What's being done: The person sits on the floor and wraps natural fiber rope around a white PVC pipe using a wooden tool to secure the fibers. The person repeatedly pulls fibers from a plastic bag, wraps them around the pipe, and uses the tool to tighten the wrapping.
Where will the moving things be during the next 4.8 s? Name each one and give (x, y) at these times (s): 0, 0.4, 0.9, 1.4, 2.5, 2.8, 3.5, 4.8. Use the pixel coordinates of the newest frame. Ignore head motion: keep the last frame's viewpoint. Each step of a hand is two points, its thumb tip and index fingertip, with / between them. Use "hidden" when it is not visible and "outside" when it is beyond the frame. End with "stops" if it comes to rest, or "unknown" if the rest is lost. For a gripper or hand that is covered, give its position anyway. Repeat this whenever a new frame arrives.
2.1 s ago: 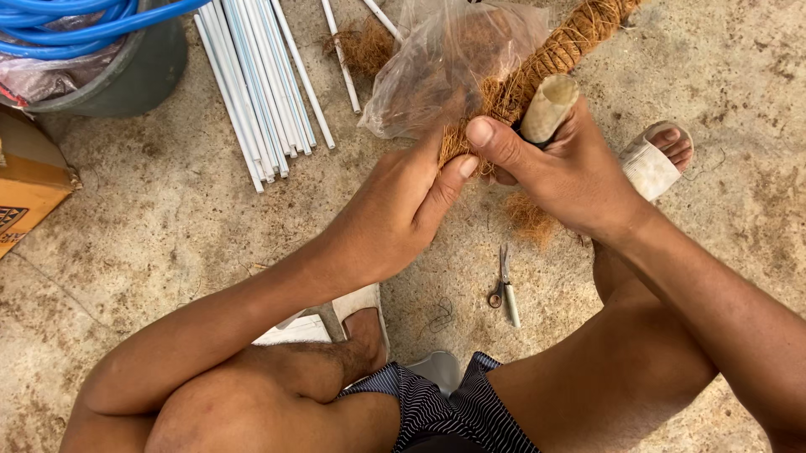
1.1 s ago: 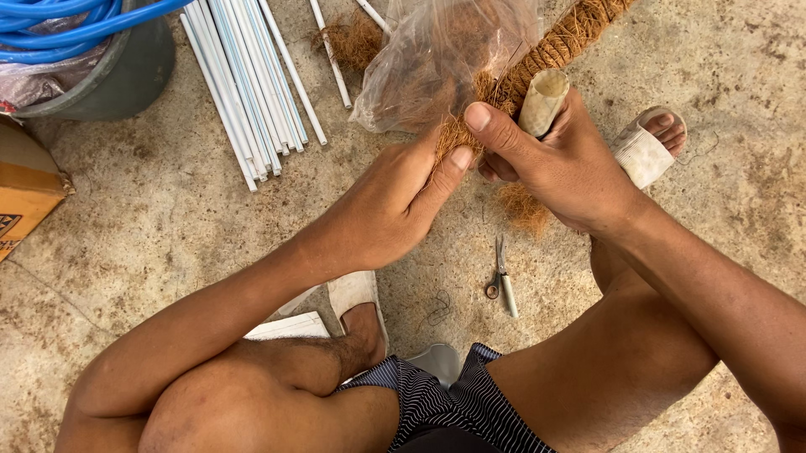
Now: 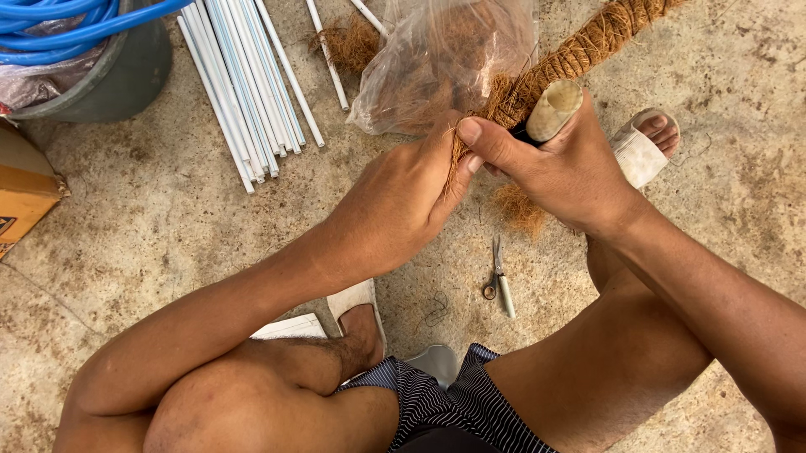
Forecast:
white PVC pipe wrapped in coconut fiber: (514, 101) (496, 89) (474, 91) (497, 214) (508, 326) (513, 332) (496, 175) (529, 201)
bamboo spool with black thread: (547, 121) (551, 104) (548, 130) (499, 238) (522, 254) (525, 258) hidden (469, 256)
left hand: (481, 171)/(471, 145) (476, 143)/(462, 165) (459, 126)/(454, 168) (451, 248)/(451, 256) (461, 351)/(396, 358) (465, 364)/(405, 366) (456, 225)/(434, 267) (440, 250)/(467, 237)
right hand: (468, 130)/(482, 149) (512, 93)/(502, 148) (495, 120)/(501, 164) (500, 258)/(479, 242) (501, 319)/(488, 309) (491, 323)/(485, 312) (479, 192)/(471, 199) (539, 299)/(559, 265)

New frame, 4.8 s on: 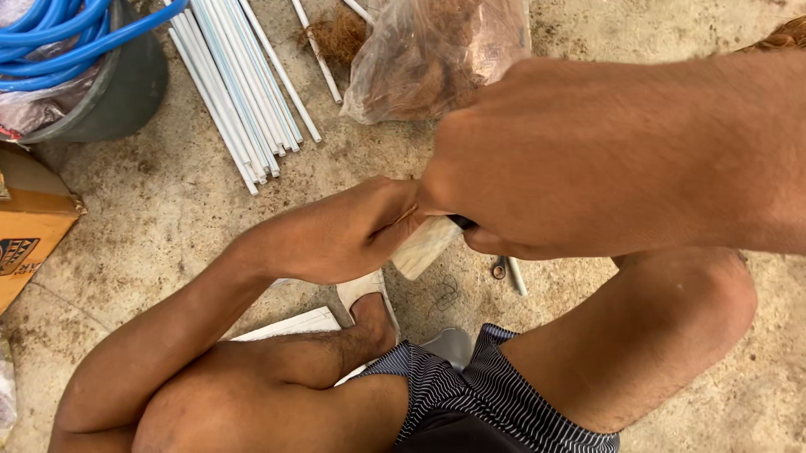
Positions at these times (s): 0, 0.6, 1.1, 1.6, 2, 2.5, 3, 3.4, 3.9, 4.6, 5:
white PVC pipe wrapped in coconut fiber: (504, 170) (511, 281) (465, 182) (446, 96) (460, 91) (466, 81) (459, 54) (464, 38) (471, 33) (444, 80) (467, 106)
bamboo spool with black thread: (443, 232) (452, 277) (428, 129) (468, 113) (490, 104) (493, 89) (491, 65) (494, 58) (498, 53) (471, 83) (481, 64)
left hand: (419, 229)/(448, 215) (412, 324)/(436, 310) (379, 246)/(399, 291) (387, 147)/(411, 208) (393, 113)/(471, 196) (383, 104)/(451, 142) (456, 134)/(403, 98) (419, 93)/(400, 108) (423, 96)/(408, 93) (384, 96)/(412, 98) (399, 127)/(437, 132)
right hand: (516, 266)/(534, 230) (445, 334)/(451, 314) (422, 167)/(391, 183) (435, 130)/(422, 117) (446, 130)/(437, 94) (446, 108)/(445, 107) (439, 73)/(463, 117) (439, 50)/(471, 104) (444, 45)/(466, 95) (418, 105)/(436, 124) (457, 136)/(448, 124)

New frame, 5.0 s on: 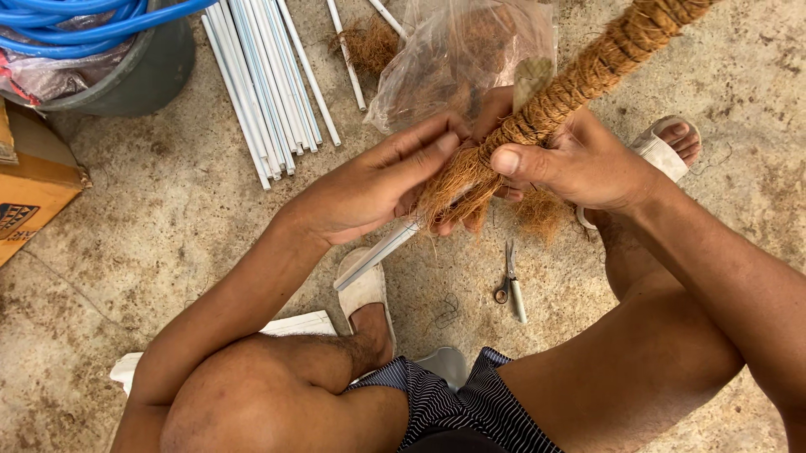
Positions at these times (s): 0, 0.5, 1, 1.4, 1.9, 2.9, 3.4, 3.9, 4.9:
white PVC pipe wrapped in coconut fiber: (514, 136) (505, 92) (535, 116) (511, 95) (477, 81) (493, 91) (503, 103) (515, 84) (492, 66)
bamboo spool with black thread: (531, 98) (526, 110) (585, 119) (559, 109) (561, 68) (554, 93) (564, 86) (566, 93) (540, 105)
left hand: (450, 147)/(481, 156) (466, 130)/(490, 132) (474, 154)/(507, 148) (455, 143)/(499, 125) (446, 130)/(481, 143) (442, 140)/(469, 176) (439, 150)/(469, 191) (452, 133)/(484, 162) (481, 105)/(464, 69)
right hand: (500, 162)/(489, 149) (544, 68)/(489, 107) (724, 40)/(524, 111) (608, 29)/(473, 82) (537, 72)/(534, 130) (571, 67)/(527, 111) (543, 105)/(546, 129) (511, 102)/(514, 115) (564, 47)/(515, 111)

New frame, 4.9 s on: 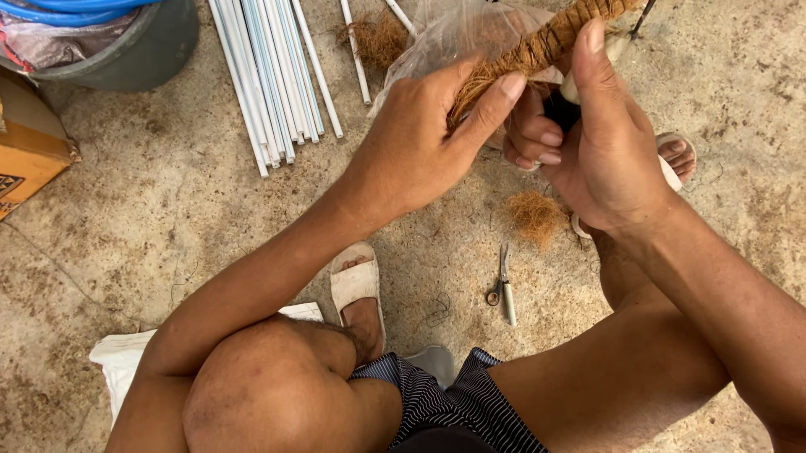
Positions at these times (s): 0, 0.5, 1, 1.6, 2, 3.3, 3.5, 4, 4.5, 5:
white PVC pipe wrapped in coconut fiber: (516, 63) (521, 67) (505, 66) (528, 218) (529, 252) (517, 197) (523, 256) (525, 303) (489, 112) (526, 101)
bamboo spool with black thread: (567, 103) (579, 93) (554, 89) (574, 184) (595, 195) (511, 225) (521, 255) (548, 238) (533, 138) (564, 120)
left hand: (506, 100)/(486, 66) (502, 93)/(500, 99) (467, 88)/(472, 84) (514, 219)/(487, 225) (516, 242)/(469, 271) (503, 202)/(473, 208) (483, 257)/(464, 259) (500, 296)/(451, 318) (457, 120)/(439, 183) (455, 105)/(489, 164)
right hand: (598, 47)/(540, 108) (527, 85)/(546, 131) (529, 89)/(524, 119) (554, 217)/(533, 186) (564, 250)/(519, 227) (516, 235)/(512, 224) (546, 279)/(516, 259) (534, 296)/(512, 286) (516, 132)/(515, 165) (517, 109)/(530, 155)

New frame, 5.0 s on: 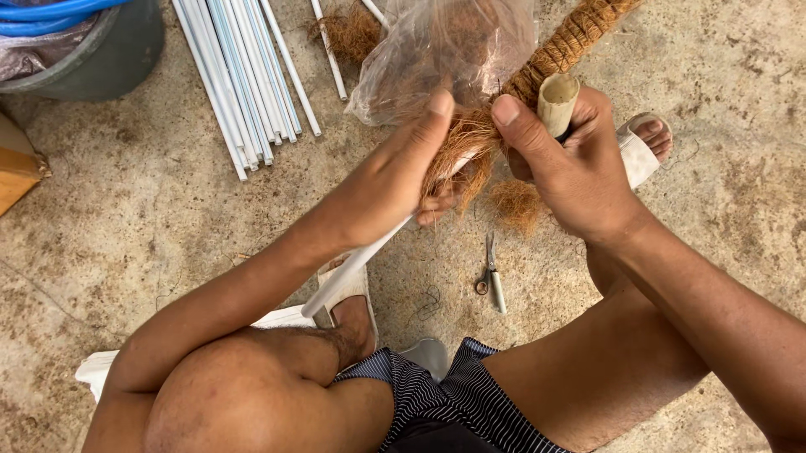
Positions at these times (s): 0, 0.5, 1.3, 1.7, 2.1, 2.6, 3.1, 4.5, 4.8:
white PVC pipe wrapped in coconut fiber: (514, 98) (519, 97) (535, 106) (538, 107) (557, 114) (565, 107) (544, 95) (692, 44) (645, 44)
bamboo spool with black thread: (554, 118) (554, 115) (571, 121) (569, 128) (595, 134) (604, 128) (607, 83) (728, 52) (674, 51)
loose clump of coconut fiber: (515, 204) (515, 204) (515, 204) (515, 204) (515, 204) (515, 204) (515, 204) (530, 223) (515, 143)
left hand: (439, 107)/(477, 164) (453, 111)/(479, 105) (454, 126)/(470, 125) (460, 142)/(478, 145) (456, 140)/(477, 132) (462, 130)/(489, 123) (417, 84)/(464, 98) (525, 207)/(528, 201) (493, 153)/(490, 156)
right hand: (505, 108)/(519, 155) (506, 117)/(537, 164) (523, 128)/(562, 162) (524, 135)/(566, 169) (541, 138)/(578, 170) (550, 127)/(587, 165) (553, 87)/(574, 98) (710, 26)/(696, 88) (651, 33)/(644, 61)

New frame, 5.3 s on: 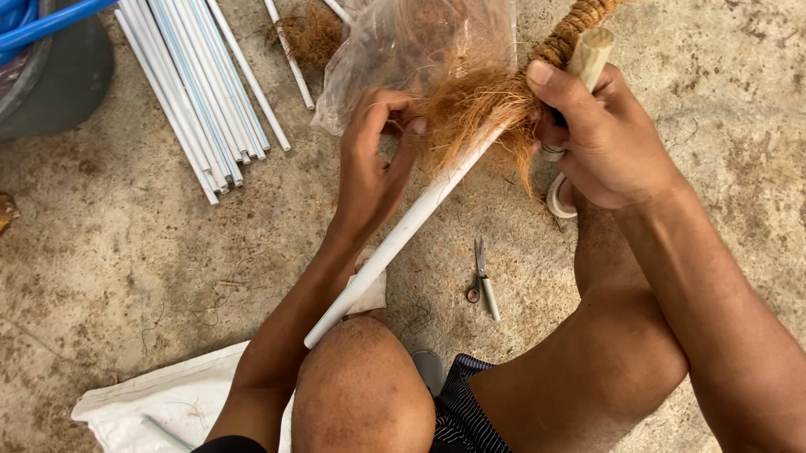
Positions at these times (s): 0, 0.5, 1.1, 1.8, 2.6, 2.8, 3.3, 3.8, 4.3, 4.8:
white PVC pipe wrapped in coconut fiber: (542, 65) (502, 124) (437, 177) stops
bamboo spool with black thread: (579, 78) (520, 116) (446, 178) (449, 179) (460, 175) (457, 176) (453, 179) (451, 186) stops
loose clump of coconut fiber: (456, 113) (353, 172) (363, 221) (364, 218) (364, 218) (364, 218) (364, 218) (364, 218) (364, 212) (335, 222)
left hand: (422, 118)/(420, 115) (324, 176)/(321, 177) (338, 228)/(334, 229) (441, 212)/(437, 215) (445, 209)/(432, 205) (445, 209)/(429, 204) (445, 211)/(425, 199) (414, 203)/(401, 187) (372, 221)/(362, 201) (319, 216)/(312, 209)
right hand: (534, 82)/(565, 109) (500, 131)/(497, 146) (433, 183)/(436, 186) (431, 179)/(435, 185) (450, 173)/(456, 180) (449, 176)/(459, 175) (447, 179)/(460, 181) (474, 166)/(477, 174) (465, 161)/(463, 163) (332, 224)/(334, 212)

